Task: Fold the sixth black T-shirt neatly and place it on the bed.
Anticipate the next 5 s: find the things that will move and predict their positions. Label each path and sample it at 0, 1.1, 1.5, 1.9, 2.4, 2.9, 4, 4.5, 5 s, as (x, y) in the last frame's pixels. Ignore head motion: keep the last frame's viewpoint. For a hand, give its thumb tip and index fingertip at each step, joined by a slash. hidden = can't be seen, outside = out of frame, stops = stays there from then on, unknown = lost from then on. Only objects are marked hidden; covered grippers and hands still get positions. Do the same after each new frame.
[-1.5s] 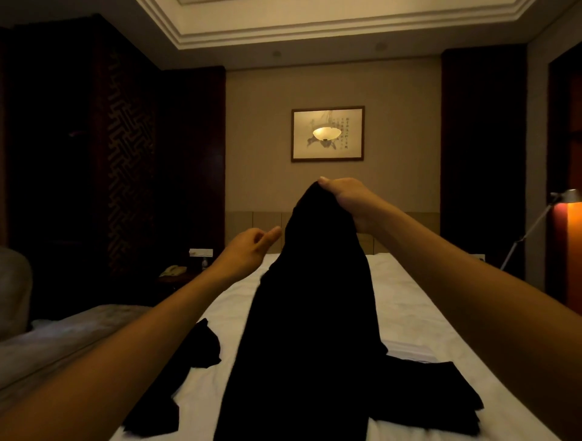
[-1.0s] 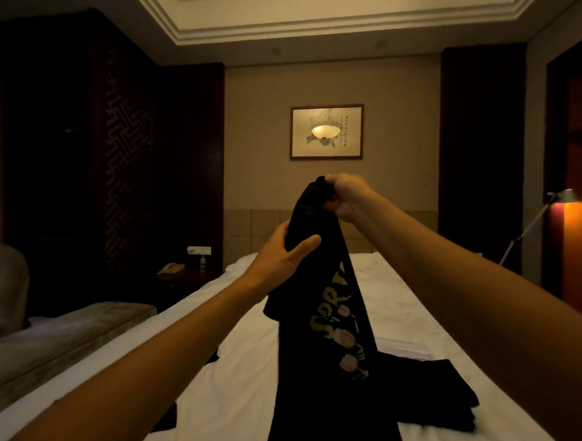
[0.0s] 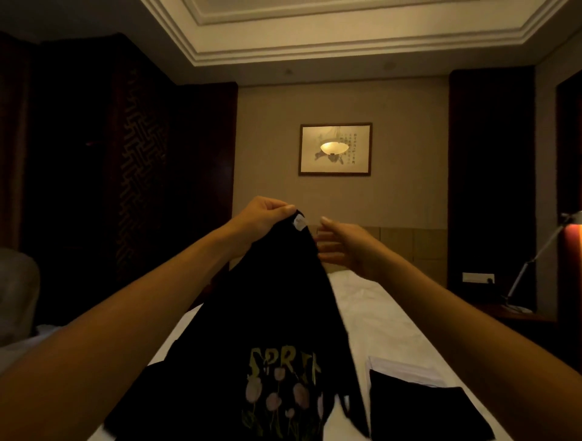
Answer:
black T-shirt with tulip print: (264, 355) (316, 342) (302, 360) (271, 375) (298, 382) (285, 393) outside (290, 357) (279, 367)
left hand: (294, 208)/(303, 217) (246, 256)/(256, 259) (243, 230)/(251, 238) (241, 223)/(241, 241) (233, 255)/(235, 276) (229, 243)/(227, 267) (241, 304)/(237, 313) (249, 224)/(237, 231) (252, 269)/(239, 279)
right hand: (322, 221)/(313, 233) (349, 202)/(340, 205) (353, 234)/(346, 237) (356, 243)/(344, 239) (353, 236)/(346, 235) (355, 269)/(352, 280) (366, 312)/(360, 313) (364, 230)/(365, 235) (335, 273)/(344, 284)

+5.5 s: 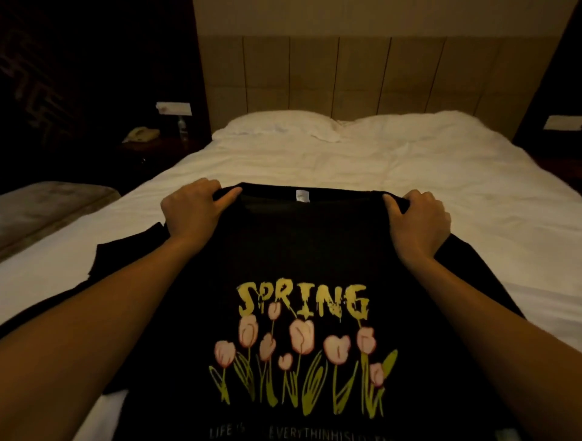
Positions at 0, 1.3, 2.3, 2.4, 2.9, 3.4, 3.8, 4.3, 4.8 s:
black T-shirt with tulip print: (298, 373) (299, 375) outside outside outside outside outside outside outside
left hand: (235, 188)/(210, 205) (281, 269)/(272, 252) outside outside outside outside outside unknown
right hand: (391, 191)/(407, 206) (322, 267)/(329, 257) outside outside outside outside outside unknown

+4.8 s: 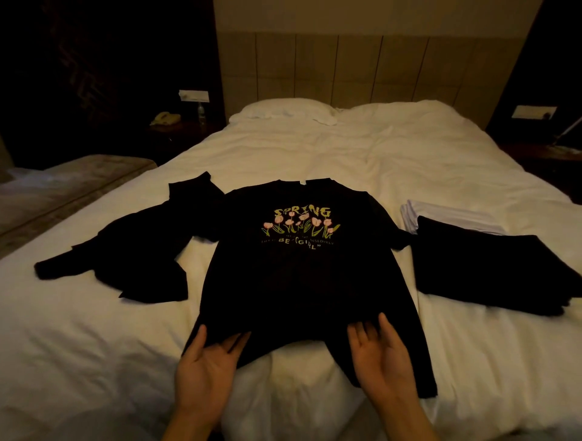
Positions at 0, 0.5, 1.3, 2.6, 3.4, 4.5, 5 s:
black T-shirt with tulip print: (303, 268) (304, 270) (305, 279) (306, 291) (307, 291) (305, 281) (303, 269)
left hand: (203, 336)/(227, 308) (202, 312)/(219, 300) (180, 329)/(181, 318) (191, 368)/(195, 373) (224, 368)/(231, 378) (340, 258)/(329, 242) (345, 231)/(340, 219)
right hand: (380, 323)/(364, 297) (396, 313)/(388, 312) (452, 350)/(449, 334) (435, 395)/(434, 392) (417, 385)/(418, 394) (378, 250)/(397, 232) (381, 217)/(381, 226)

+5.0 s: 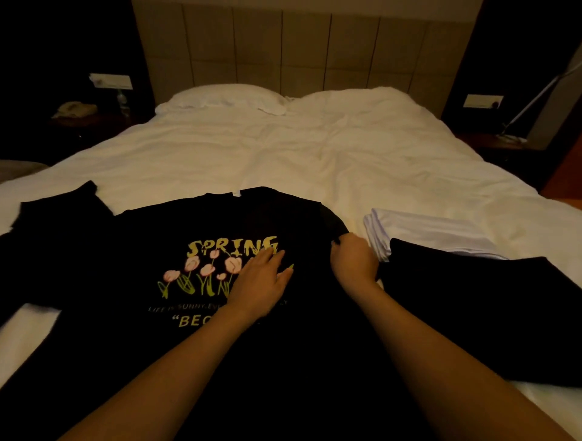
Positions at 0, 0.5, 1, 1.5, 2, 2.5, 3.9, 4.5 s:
black T-shirt with tulip print: (227, 332) (232, 313) (239, 304) (238, 307) (240, 309) (233, 317) (226, 327) (215, 323)
left hand: (288, 265)/(282, 245) (327, 231)/(323, 219) (339, 228)/(334, 217) (342, 231)/(334, 219) (269, 176)/(301, 187) (256, 223)/(237, 209) (252, 240)/(244, 218) (41, 285)/(49, 299)
right hand: (339, 240)/(340, 251) (387, 178)/(385, 175) (393, 195)/(397, 209) (406, 195)/(407, 196) (311, 154)/(307, 168) (322, 226)/(336, 224) (282, 231)/(291, 216) (90, 267)/(108, 244)

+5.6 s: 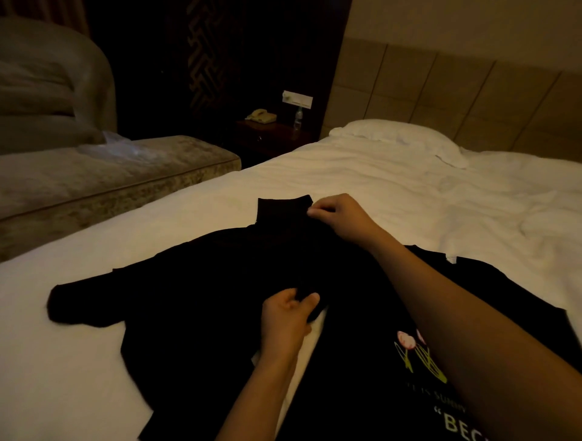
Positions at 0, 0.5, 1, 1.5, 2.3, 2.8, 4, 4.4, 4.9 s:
black T-shirt with tulip print: (436, 391) (412, 348) (396, 327) (396, 329) (468, 383) (461, 396) (462, 410) (455, 421) (466, 440)
left hand: (315, 294)/(317, 296) (270, 258)/(277, 261) (260, 269)/(261, 282) (253, 275)/(249, 268) (370, 270)/(376, 243) (357, 297)/(331, 275) (388, 333)/(371, 307) (397, 345)/(391, 324) (426, 353)/(404, 334)
right hand: (308, 210)/(304, 216) (295, 180)/(292, 188) (254, 233)/(266, 239) (256, 222)/(260, 223) (390, 195)/(384, 201) (394, 240)/(390, 241) (395, 282)/(407, 278) (419, 290)/(429, 300) (423, 311)/(422, 298)

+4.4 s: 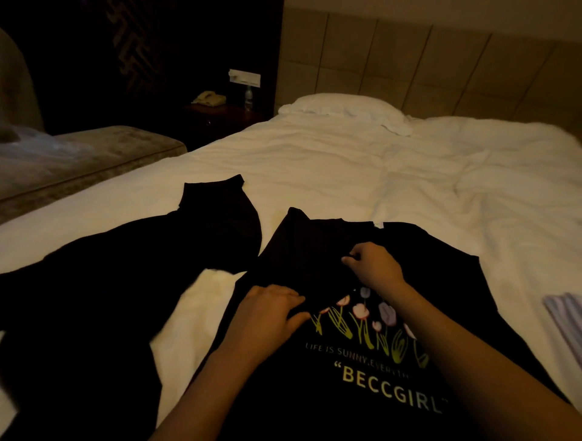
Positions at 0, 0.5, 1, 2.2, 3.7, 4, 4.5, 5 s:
black T-shirt with tulip print: (368, 373) (372, 388) (369, 372) (374, 367) (366, 409) (368, 397) (370, 389) (374, 393)
left hand: (311, 311)/(310, 292) (323, 314)/(318, 300) (360, 236)/(348, 224) (352, 183)/(332, 191) (339, 271)/(329, 256) (334, 271)/(309, 271) (326, 262)/(295, 268) (329, 254)/(312, 260)
right hand: (343, 255)/(351, 264) (342, 275)/(345, 263) (424, 243)/(433, 232) (468, 227)/(483, 242) (447, 296)/(451, 281) (437, 294)/(442, 298) (447, 279)/(457, 288) (458, 286)/(469, 291)

